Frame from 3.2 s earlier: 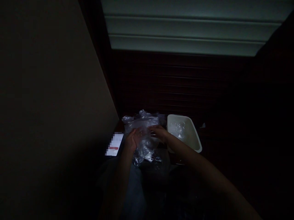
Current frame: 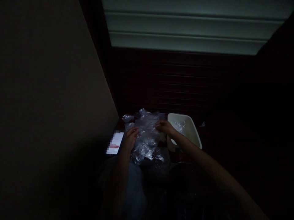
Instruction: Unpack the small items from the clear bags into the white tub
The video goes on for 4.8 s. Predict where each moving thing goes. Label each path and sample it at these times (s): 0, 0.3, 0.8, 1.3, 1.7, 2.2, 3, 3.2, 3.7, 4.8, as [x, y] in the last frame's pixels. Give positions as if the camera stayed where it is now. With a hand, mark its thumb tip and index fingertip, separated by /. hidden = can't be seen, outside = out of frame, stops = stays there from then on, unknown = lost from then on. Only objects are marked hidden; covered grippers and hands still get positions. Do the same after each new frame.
clear plastic zip bag: [147, 131] [148, 131] [148, 123] [152, 129] [153, 131] [150, 129] [150, 131] [149, 132] [152, 132] [150, 133]
left hand: [138, 130]/[137, 128] [138, 130]/[138, 127] [139, 124]/[140, 123] [140, 125]/[142, 127] [138, 124]/[142, 127] [138, 124]/[140, 121] [138, 126]/[137, 124] [138, 125]/[136, 124] [141, 130]/[142, 129] [139, 134]/[138, 130]
right hand: [155, 127]/[156, 125] [155, 126]/[155, 125] [161, 120]/[159, 122] [168, 123]/[162, 123] [169, 118]/[163, 121] [161, 122]/[162, 114] [163, 121]/[162, 122] [162, 122]/[161, 123] [162, 122]/[161, 124] [161, 131]/[161, 129]

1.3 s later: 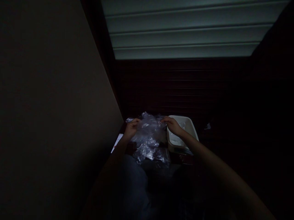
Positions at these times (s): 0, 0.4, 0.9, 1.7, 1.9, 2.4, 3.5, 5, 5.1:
left hand: [140, 126]/[141, 128] [138, 126]/[141, 128] [138, 125]/[140, 123] [138, 127]/[137, 125] [138, 126]/[137, 126] [141, 131]/[142, 130] [139, 134]/[139, 131] [143, 137]/[142, 136] [144, 137]/[143, 138]
right hand: [166, 124]/[160, 124] [165, 119]/[160, 122] [159, 123]/[160, 116] [160, 122]/[160, 124] [159, 123]/[159, 124] [159, 123]/[160, 125] [160, 132]/[159, 130] [159, 129]/[158, 128] [159, 129]/[158, 127]

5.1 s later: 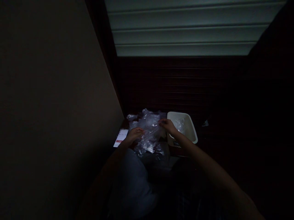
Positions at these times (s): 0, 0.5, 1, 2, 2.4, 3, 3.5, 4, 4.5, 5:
clear plastic zip bag: [151, 130] [151, 129] [149, 125] [149, 130] [151, 132] [150, 129] [151, 128] [156, 127] [176, 123] [177, 128]
left hand: [145, 131]/[144, 132] [149, 131]/[149, 132] [146, 126]/[146, 127] [145, 128]/[146, 127] [144, 129]/[146, 129] [145, 128]/[146, 124] [149, 132]/[149, 132] [152, 131]/[151, 130] [147, 132]/[146, 132] [146, 131]/[146, 133]
right hand: [159, 124]/[158, 122] [155, 124]/[155, 119] [151, 125]/[152, 124] [156, 128]/[152, 130] [159, 125]/[156, 125] [153, 126]/[153, 127] [154, 124]/[154, 125] [161, 123]/[161, 124] [176, 124]/[175, 124] [173, 131]/[172, 131]

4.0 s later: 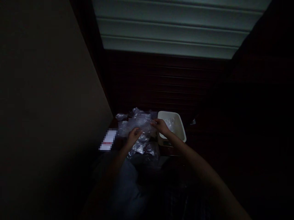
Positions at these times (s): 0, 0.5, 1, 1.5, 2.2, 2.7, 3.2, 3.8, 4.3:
clear plastic zip bag: [146, 127] [167, 122] [167, 128] stops
clear plastic zip bag with red strip: hidden hidden hidden hidden [146, 133] [146, 133] [145, 132] [143, 128] [142, 121]
left hand: [142, 131]/[141, 130] [137, 132]/[136, 132] [136, 132]/[136, 133] [136, 132]/[137, 134] [134, 132]/[135, 133] [132, 131]/[133, 132] [132, 130]/[133, 132] [132, 131]/[134, 132] [133, 124]/[133, 124]
right hand: [152, 122]/[152, 124] [167, 124]/[165, 123] [164, 131]/[163, 130] [163, 127]/[164, 124] [144, 125]/[144, 120] [143, 129]/[143, 125] [145, 128]/[145, 128] [144, 116]/[144, 117] [147, 109]/[148, 109]

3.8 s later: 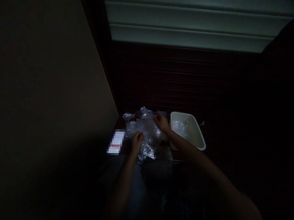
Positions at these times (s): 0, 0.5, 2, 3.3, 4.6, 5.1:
clear plastic zip bag with red strip: [153, 131] [155, 124] [151, 134] stops
left hand: [142, 133]/[143, 135] [144, 127]/[143, 126] [146, 120]/[148, 120] [145, 124]/[144, 123] [142, 121]/[142, 120] [146, 123]/[147, 122]
right hand: [155, 118]/[154, 118] [162, 110]/[162, 110] [157, 126]/[159, 126] [162, 128]/[162, 126] [161, 127]/[161, 127] [161, 131]/[160, 128]

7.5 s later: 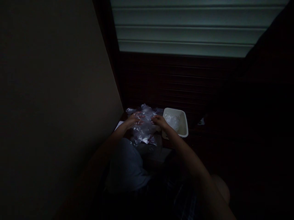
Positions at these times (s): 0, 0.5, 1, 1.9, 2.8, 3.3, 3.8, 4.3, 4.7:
left hand: [142, 120]/[142, 113] [142, 119]/[143, 113] [141, 120]/[141, 113] [141, 117]/[141, 116] [139, 115]/[138, 116] [138, 116]/[138, 116] [140, 115]/[140, 114] [138, 115]/[139, 116] [137, 112]/[140, 113]
right hand: [151, 118]/[152, 120] [152, 117]/[152, 117] [154, 117]/[154, 116] [155, 117]/[157, 118] [153, 119]/[155, 117] [155, 116]/[155, 116] [156, 118]/[156, 117] [156, 119]/[156, 117] [160, 113]/[155, 118]

